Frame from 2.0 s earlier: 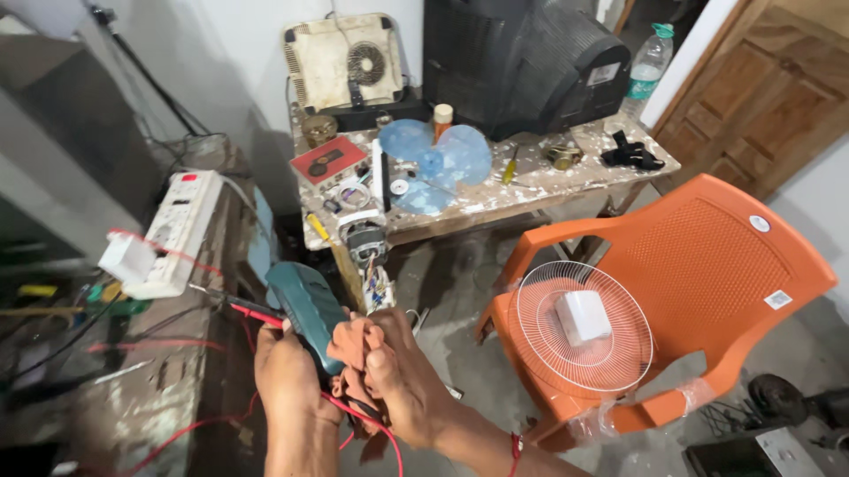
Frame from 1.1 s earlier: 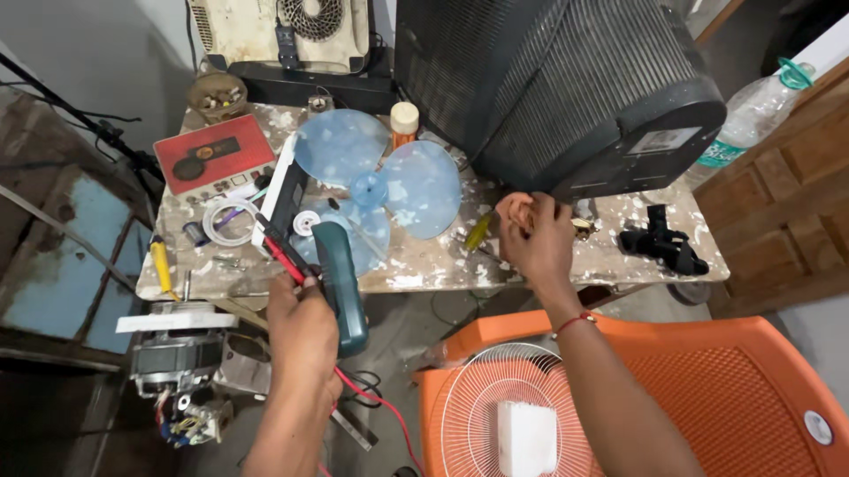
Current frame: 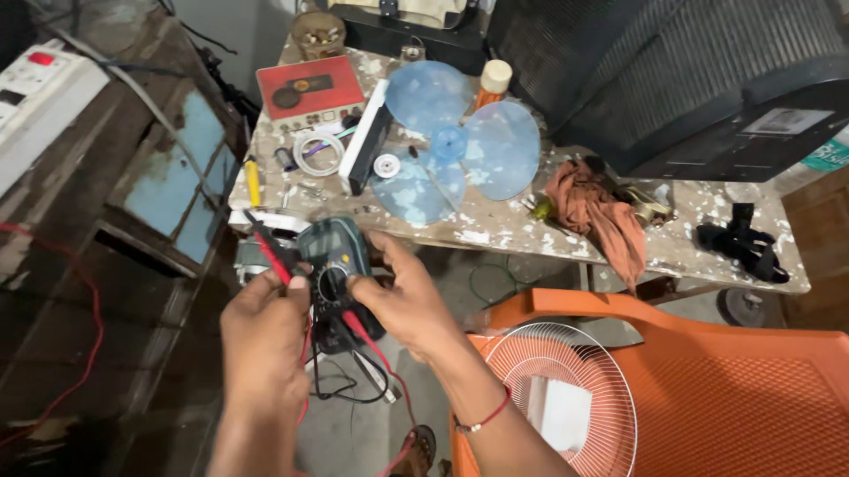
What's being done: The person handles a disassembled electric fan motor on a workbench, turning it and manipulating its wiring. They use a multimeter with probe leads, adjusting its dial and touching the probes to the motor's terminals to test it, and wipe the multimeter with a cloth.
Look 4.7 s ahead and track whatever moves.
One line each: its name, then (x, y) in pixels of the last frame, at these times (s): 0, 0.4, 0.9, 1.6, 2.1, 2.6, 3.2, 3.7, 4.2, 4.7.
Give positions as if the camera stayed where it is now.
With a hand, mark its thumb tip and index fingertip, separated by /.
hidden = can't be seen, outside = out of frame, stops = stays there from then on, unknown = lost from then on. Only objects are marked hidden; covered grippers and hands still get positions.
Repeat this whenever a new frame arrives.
dark green digital multimeter: (336, 281) (261, 356) (212, 425) (294, 370) (272, 397) (236, 426) (125, 398) (98, 387) (69, 362) (56, 342)
red test probe: (272, 258) (191, 295) (201, 334) (234, 304) (232, 312) (170, 345) outside outside outside outside
black test probe: (269, 240) (190, 277) (198, 304) (351, 289) (291, 307) (279, 345) (142, 390) (122, 338) hidden hidden
left hand: (303, 277)/(305, 263) (228, 328)/(234, 307) (213, 365)/(227, 352) (256, 333)/(271, 329) (250, 346)/(261, 342) (189, 377)/(215, 373) (11, 391)/(77, 357) outside/(81, 327) outside/(26, 317) outside
right hand: (351, 283)/(353, 236) (285, 341)/(289, 285) (202, 351)/(214, 331) (348, 306)/(340, 292) (266, 352)/(277, 316) (240, 398)/(268, 346) (111, 382)/(127, 371) (142, 344)/(114, 334) (75, 351)/(95, 324) (74, 344)/(105, 328)

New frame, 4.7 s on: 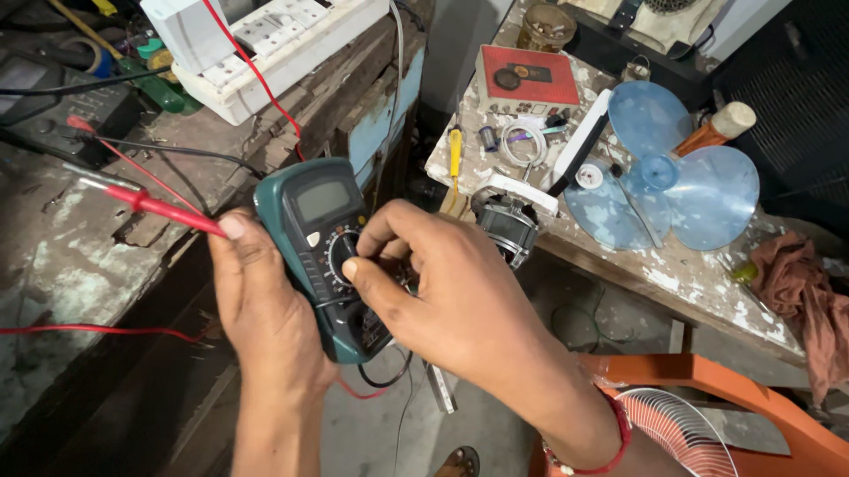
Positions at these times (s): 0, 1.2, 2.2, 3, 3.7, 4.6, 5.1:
dark green digital multimeter: (326, 258) (343, 279) (353, 296) (406, 344) (488, 387) (481, 377) (457, 359)
red test probe: (165, 209) (229, 229) (243, 238) (297, 285) (403, 320) (400, 248) (450, 248)
black test probe: hidden hidden hidden (422, 242) (513, 297) (513, 296) (494, 298)
left hand: (227, 226)/(269, 213) (253, 227)/(327, 205) (269, 243)/(344, 221) (339, 292)/(367, 277) (435, 342)/(443, 324) (413, 291)/(433, 281) (459, 276)/(448, 271)
right hand: (353, 267)/(375, 260) (422, 247)/(426, 236) (425, 294)/(406, 282) (444, 310)/(432, 264) (515, 356)/(514, 322) (518, 354)/(522, 323) (481, 331)/(493, 313)

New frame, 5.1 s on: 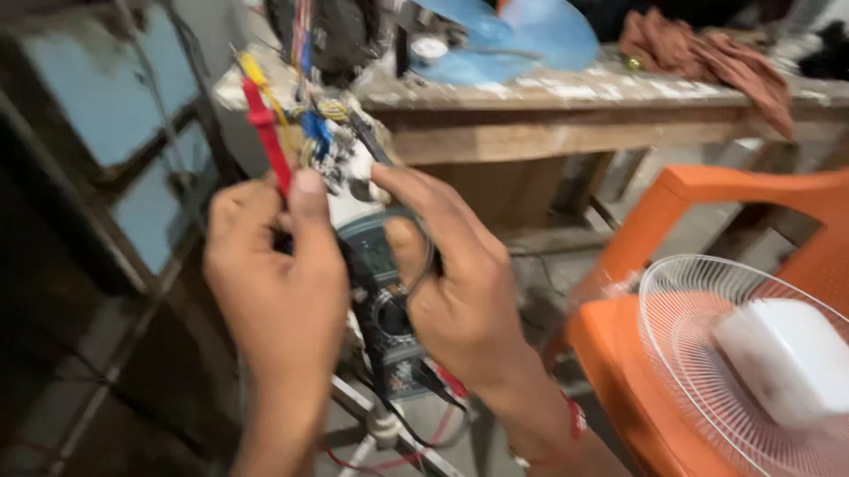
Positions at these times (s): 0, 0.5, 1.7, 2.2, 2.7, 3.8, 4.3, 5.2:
dark green digital multimeter: (387, 305) (405, 309) (504, 241) (495, 199) (559, 220) (552, 94) (538, 92) (557, 86)
red test probe: (268, 136) (268, 163) (423, 218) (409, 204) (389, 209) (469, 100) (439, 94) (440, 234)
black test probe: (370, 142) (394, 144) (548, 246) (494, 190) (514, 155) hidden hidden (517, 173)
left hand: (311, 176)/(300, 199) (301, 191)/(289, 173) (493, 230)/(464, 220) (476, 199)/(458, 206) (431, 188)/(442, 203) (496, 64)/(514, 88) (465, 72)/(482, 94) (488, 197)/(520, 207)
right hand: (391, 223)/(389, 181) (403, 226)/(406, 177) (543, 242)/(548, 212) (540, 224)/(552, 192) (614, 220)/(609, 205) (584, 82)/(561, 90) (547, 93)/(555, 95) (534, 136)/(518, 126)

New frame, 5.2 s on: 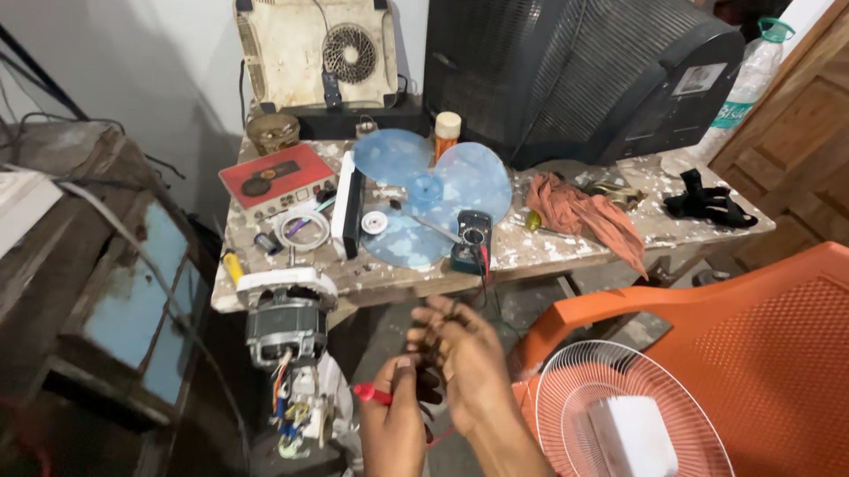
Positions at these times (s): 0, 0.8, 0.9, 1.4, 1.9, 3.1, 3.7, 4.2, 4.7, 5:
red test probe: (374, 395) (283, 436) (298, 421) (267, 409) (258, 412) (257, 401) (231, 411) (254, 397) (342, 347) (367, 322)
black test probe: (427, 347) (360, 360) (345, 361) (330, 377) (354, 368) (358, 344) (342, 343) (361, 329) (454, 310) (472, 292)
fan motor with wiring on stand: (285, 325) (285, 325) (285, 325) (285, 325) (285, 325) (293, 325) (283, 334) (301, 318) (396, 286) (418, 269)
left hand: (409, 361)/(432, 364) (306, 439)/(291, 457) (268, 446)/(293, 460) (269, 439)/(274, 421) (296, 436)/(270, 403) (275, 415)/(248, 405) (246, 416)/(225, 414) (265, 380)/(273, 372) (354, 337)/(366, 329) (376, 315)/(387, 306)
right hand: (440, 319)/(431, 302) (368, 379)/(371, 358) (357, 389)/(347, 390) (347, 394)/(312, 387) (349, 383)/(340, 364) (343, 365)/(342, 340) (316, 332)/(322, 315) (338, 315)/(335, 316) (437, 289)/(428, 292) (452, 273)/(444, 271)

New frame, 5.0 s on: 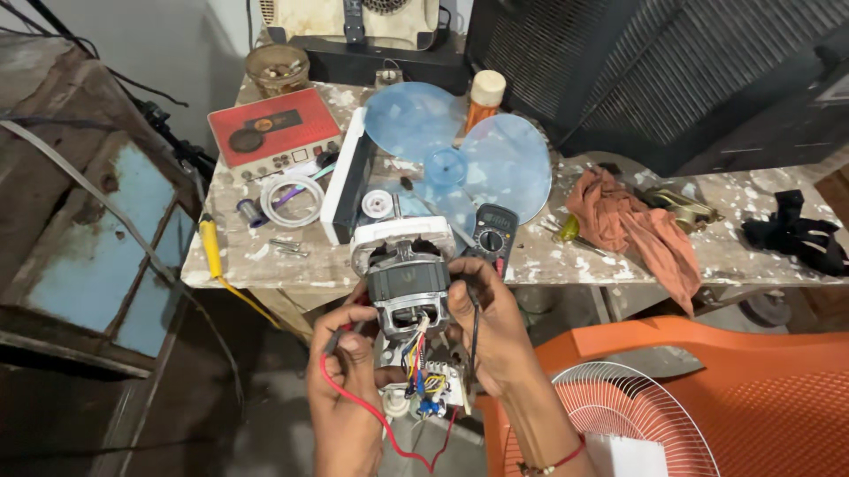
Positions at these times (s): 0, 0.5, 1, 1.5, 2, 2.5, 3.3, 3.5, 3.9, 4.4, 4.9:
red test probe: (340, 334) (327, 357) (322, 359) (352, 349) (350, 357) (325, 400) (337, 439) (342, 430) (344, 426) (345, 451) (394, 466)
black test probe: (475, 307) (459, 316) (445, 325) (419, 330) (425, 339) (478, 368) (464, 395) (465, 389) (468, 355) (474, 396) (517, 374)
fan motor with wiring on stand: (409, 284) (399, 304) (385, 305) (393, 297) (390, 299) (385, 331) (385, 331) (385, 331) (384, 326) (390, 318) (393, 311)
left hand: (349, 331)/(370, 312) (346, 342)/(353, 333) (334, 361)/(329, 335) (361, 373)/(332, 328) (349, 372)/(337, 337) (317, 406)/(317, 371) (331, 473)/(320, 436) (348, 433)/(333, 418) (355, 410)/(339, 410) (348, 448)/(341, 434) (409, 454)/(384, 442)
right hand: (454, 284)/(449, 272) (435, 304)/(431, 292) (421, 315)/(433, 290) (418, 363)/(403, 315) (430, 354)/(403, 315) (466, 371)/(454, 340) (445, 404)/(445, 369) (436, 390)/(440, 363) (434, 358)/(436, 342) (459, 403)/(448, 391) (522, 379)/(502, 361)

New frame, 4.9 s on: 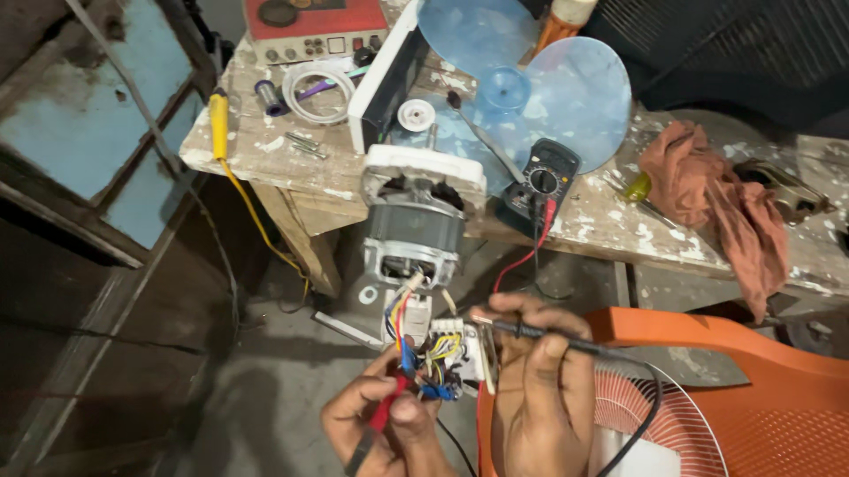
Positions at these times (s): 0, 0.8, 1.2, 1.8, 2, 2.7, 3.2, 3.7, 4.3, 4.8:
red test probe: (382, 412) (304, 349) (371, 308) (398, 310) (395, 325) (401, 325) (403, 324) (399, 331) (404, 337) (406, 331)
black test probe: (550, 338) (575, 275) (561, 229) (581, 254) (596, 275) (597, 290) (594, 289) (599, 294) (594, 268) (586, 250)
fan motor with wiring on stand: (415, 232) (409, 210) (409, 205) (410, 207) (407, 205) stops
left hand: (402, 401)/(376, 385) (341, 357)/(310, 344) (394, 305)/(374, 299) (409, 314)/(396, 307) (409, 316)/(394, 313) (410, 315)/(400, 307) (440, 305)/(416, 313) (428, 309)/(399, 318) (419, 314)/(391, 330) (423, 312)/(395, 323)
right hand: (557, 343)/(533, 319) (546, 271)/(541, 250) (534, 218)/(512, 206) (560, 251)/(545, 233) (580, 270)/(554, 258) (584, 292)/(562, 274) (569, 289)/(557, 273) (590, 297)/(555, 283) (567, 272)/(543, 264) (544, 255)/(525, 253)

